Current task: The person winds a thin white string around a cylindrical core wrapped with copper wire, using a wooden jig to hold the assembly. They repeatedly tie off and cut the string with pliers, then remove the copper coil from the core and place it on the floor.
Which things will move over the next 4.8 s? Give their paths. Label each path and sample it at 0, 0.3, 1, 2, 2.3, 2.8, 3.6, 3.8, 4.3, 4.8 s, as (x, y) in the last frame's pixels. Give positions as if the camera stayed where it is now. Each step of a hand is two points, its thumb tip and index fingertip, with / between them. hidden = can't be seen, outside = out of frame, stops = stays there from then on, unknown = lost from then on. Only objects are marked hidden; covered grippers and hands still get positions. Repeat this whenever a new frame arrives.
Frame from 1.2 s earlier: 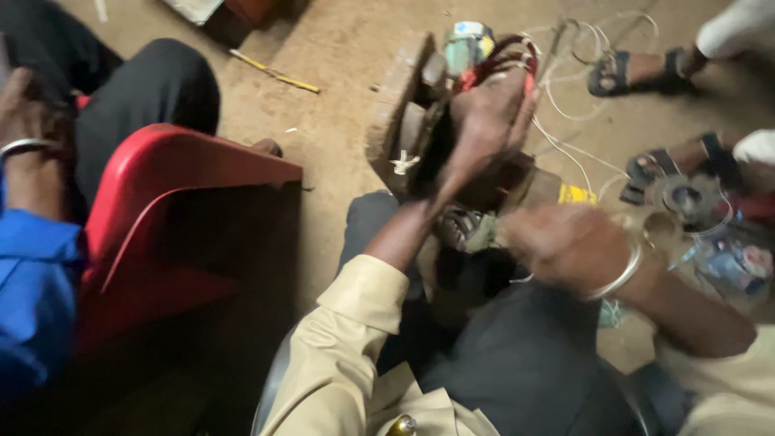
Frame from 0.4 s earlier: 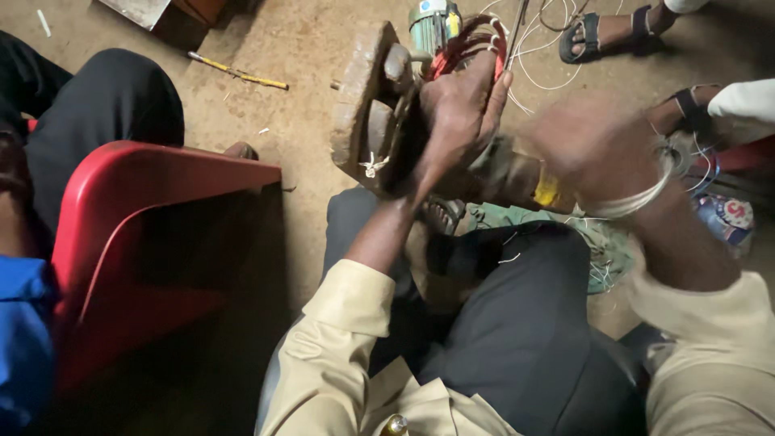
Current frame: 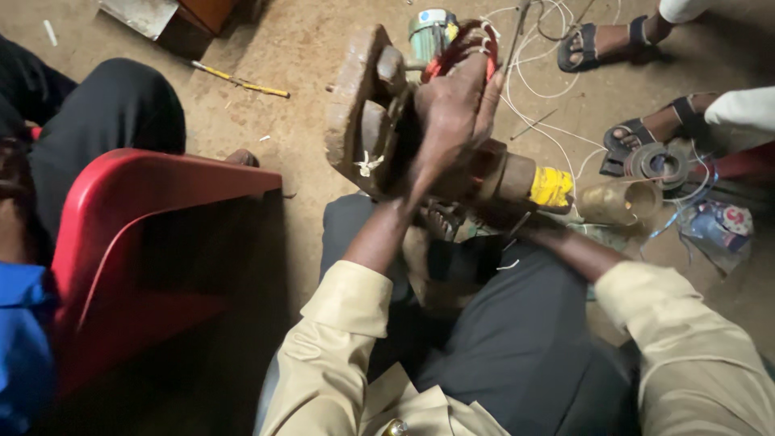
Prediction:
small greenish spool of string: (488, 176) (485, 182) (480, 185) (479, 187) (479, 188) (461, 220) (435, 265) (513, 115) (445, 229) hidden
right hand: (478, 210)/(472, 206) (524, 177)/(514, 169) (509, 172)/(502, 161) (483, 197)/(482, 193) (519, 181)/(509, 175) (459, 243)/(465, 240) (465, 261)/(468, 254) (536, 106)/(533, 103) (488, 233)/(485, 228) (465, 238)/(466, 232)

